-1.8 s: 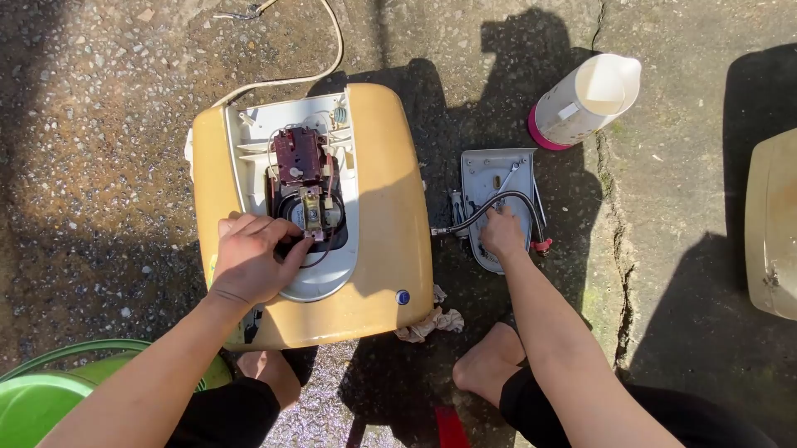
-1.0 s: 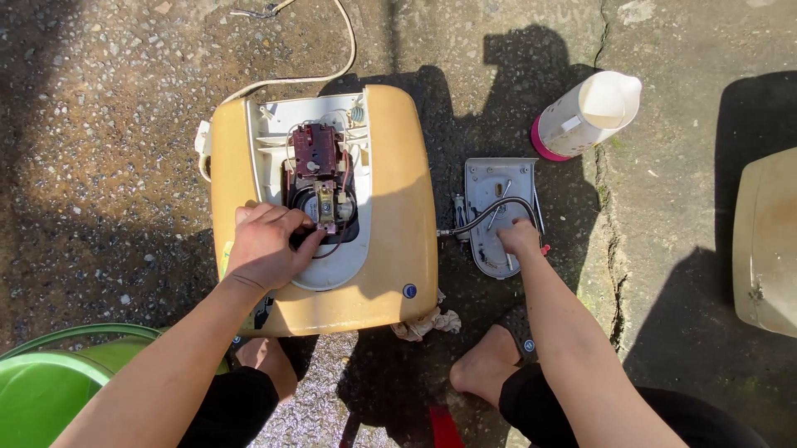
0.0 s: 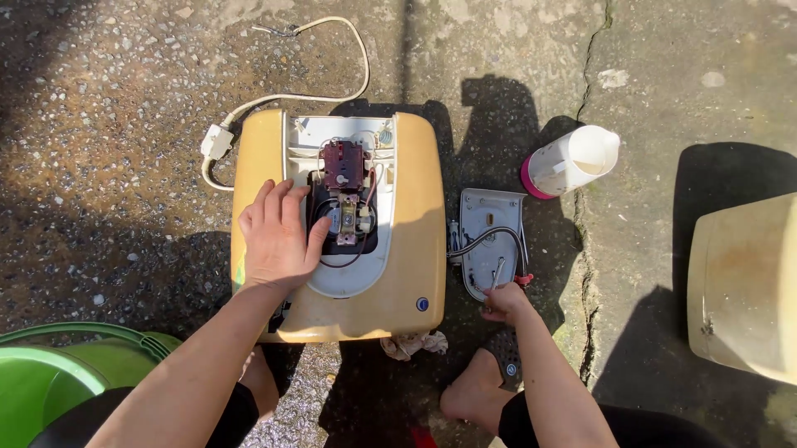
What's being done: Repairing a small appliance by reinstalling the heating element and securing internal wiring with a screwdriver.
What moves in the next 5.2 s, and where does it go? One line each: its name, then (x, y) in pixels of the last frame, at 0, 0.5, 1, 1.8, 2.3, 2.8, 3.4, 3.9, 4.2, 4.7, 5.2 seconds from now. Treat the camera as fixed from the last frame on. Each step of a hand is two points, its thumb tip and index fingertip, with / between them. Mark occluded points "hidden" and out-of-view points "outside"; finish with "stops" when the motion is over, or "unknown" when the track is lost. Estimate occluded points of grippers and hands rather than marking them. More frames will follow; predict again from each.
metal socket wrench: (496, 276) (349, 402) (253, 248) (324, 220) hidden hidden hidden hidden hidden hidden hidden
left hand: (328, 220)/(304, 191) (331, 262)/(339, 234) (312, 207)/(319, 209) (336, 216)/(337, 217) (348, 213)/(350, 221) (348, 213)/(353, 221) (349, 209)/(349, 208) (340, 207)/(346, 206) (340, 204)/(346, 203) (340, 211)/(338, 190) (340, 214)/(336, 189)
right hand: (482, 297)/(488, 293) (436, 285)/(438, 285) (354, 194)/(361, 206) (371, 210)/(375, 217) (367, 209)/(374, 214) (374, 213)/(377, 217) (357, 214)/(367, 215) (366, 213)/(374, 217) (368, 212)/(376, 218) (372, 210)/(374, 214) (372, 205)/(377, 214)

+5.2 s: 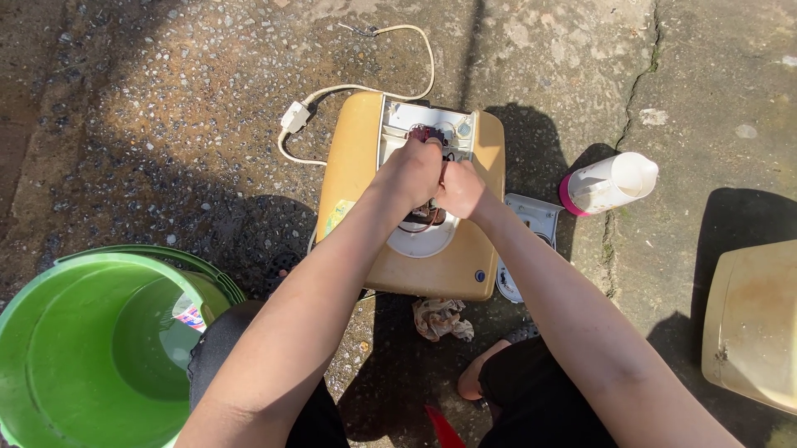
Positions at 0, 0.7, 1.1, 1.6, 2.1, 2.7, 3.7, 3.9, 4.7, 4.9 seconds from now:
left hand: (428, 178)/(424, 157) (435, 181)/(433, 168) (437, 183)/(434, 169) (436, 194)/(430, 177) (431, 190)/(428, 172) (431, 185)/(430, 179) (432, 192)/(427, 187) (427, 184)/(425, 180) (432, 199)/(427, 187) (428, 202)/(423, 184)

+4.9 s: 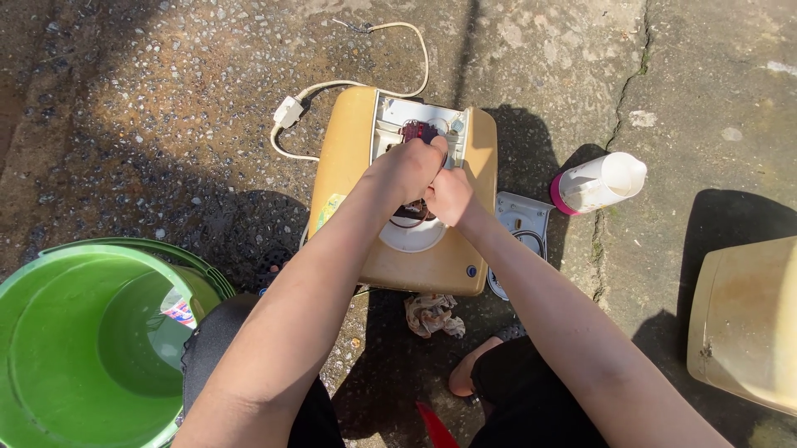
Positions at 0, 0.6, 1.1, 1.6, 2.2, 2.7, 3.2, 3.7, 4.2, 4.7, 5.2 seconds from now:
left hand: (422, 196)/(417, 178) (403, 147)/(406, 116) (399, 140)/(405, 120) (395, 136)/(405, 122) (400, 141)/(402, 125) (434, 158)/(436, 153) (432, 162)/(433, 156) (424, 169)/(427, 150) (428, 172)/(427, 147) (422, 149)/(425, 136) (421, 163)/(424, 137)
right hand: (433, 188)/(431, 187) (422, 190)/(418, 172) (422, 191)/(420, 176) (422, 193)/(419, 179) (421, 192)/(420, 176) (445, 176)/(450, 185) (435, 180)/(438, 188) stops

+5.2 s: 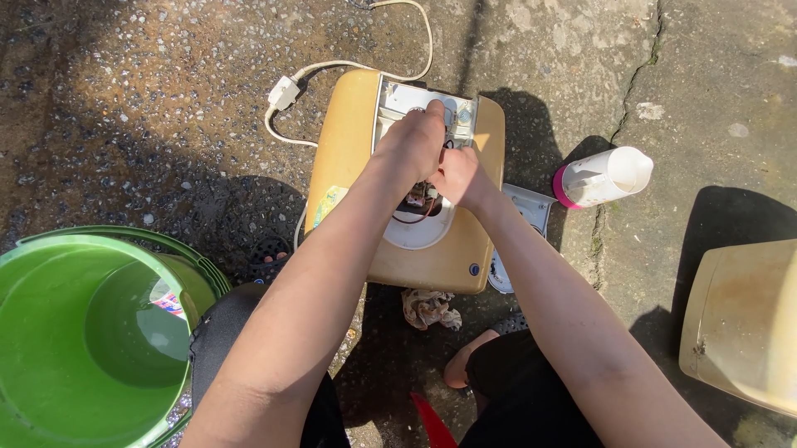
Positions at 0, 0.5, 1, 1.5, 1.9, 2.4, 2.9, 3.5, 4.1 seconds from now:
left hand: (427, 156)/(431, 128) (432, 151)/(438, 133) (434, 141)/(437, 128) (430, 149)/(431, 130) (434, 148)/(436, 130) (426, 148)/(432, 130) (433, 142)/(437, 129) (426, 158)/(432, 134) (430, 165)/(434, 139)

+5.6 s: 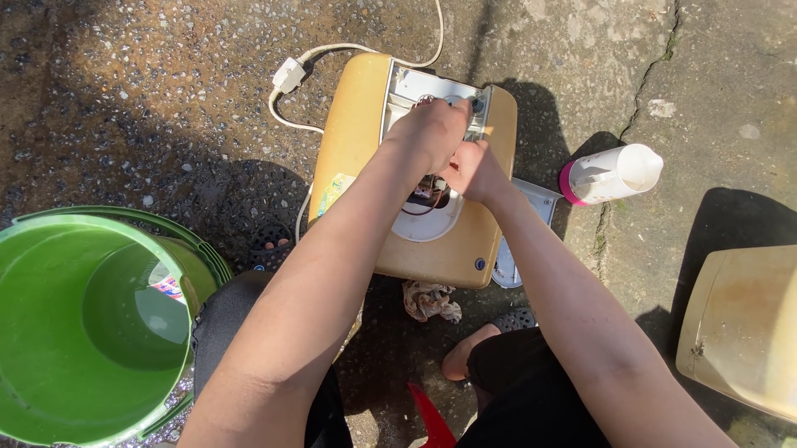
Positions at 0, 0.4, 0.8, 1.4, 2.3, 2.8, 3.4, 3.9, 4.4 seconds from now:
left hand: (440, 152)/(442, 131) (450, 157)/(455, 137) (445, 151)/(450, 130) (447, 138)/(453, 129) (443, 158)/(449, 133) (453, 151)/(455, 127) (444, 143)/(452, 118) stops
right hand: (442, 163)/(450, 170) (441, 166)/(447, 170) (437, 168)/(440, 168) (441, 166)/(440, 162) (438, 169)/(441, 168) (442, 168)/(453, 170) (442, 166)/(458, 175) (434, 158)/(435, 161) (438, 159)/(434, 159)

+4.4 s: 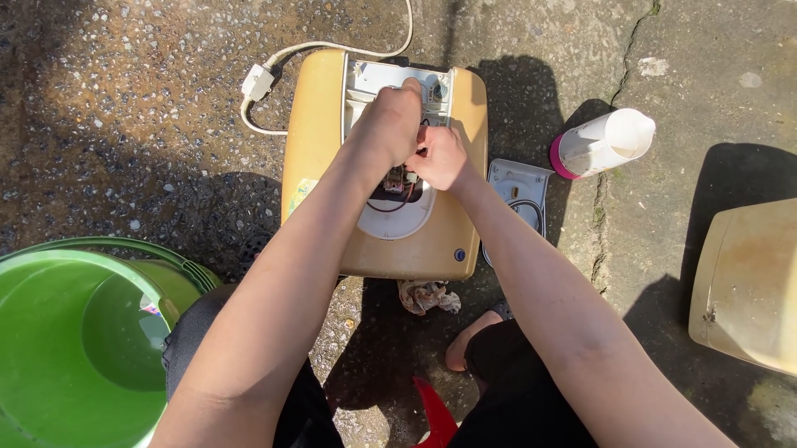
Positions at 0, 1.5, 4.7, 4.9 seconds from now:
left hand: (406, 134)/(408, 114) (401, 144)/(410, 121) (413, 154)/(428, 126) (404, 142)/(415, 116)
right hand: (406, 151)/(403, 152) (404, 158)/(415, 159) (454, 180)/(454, 156) (424, 160)/(427, 158)

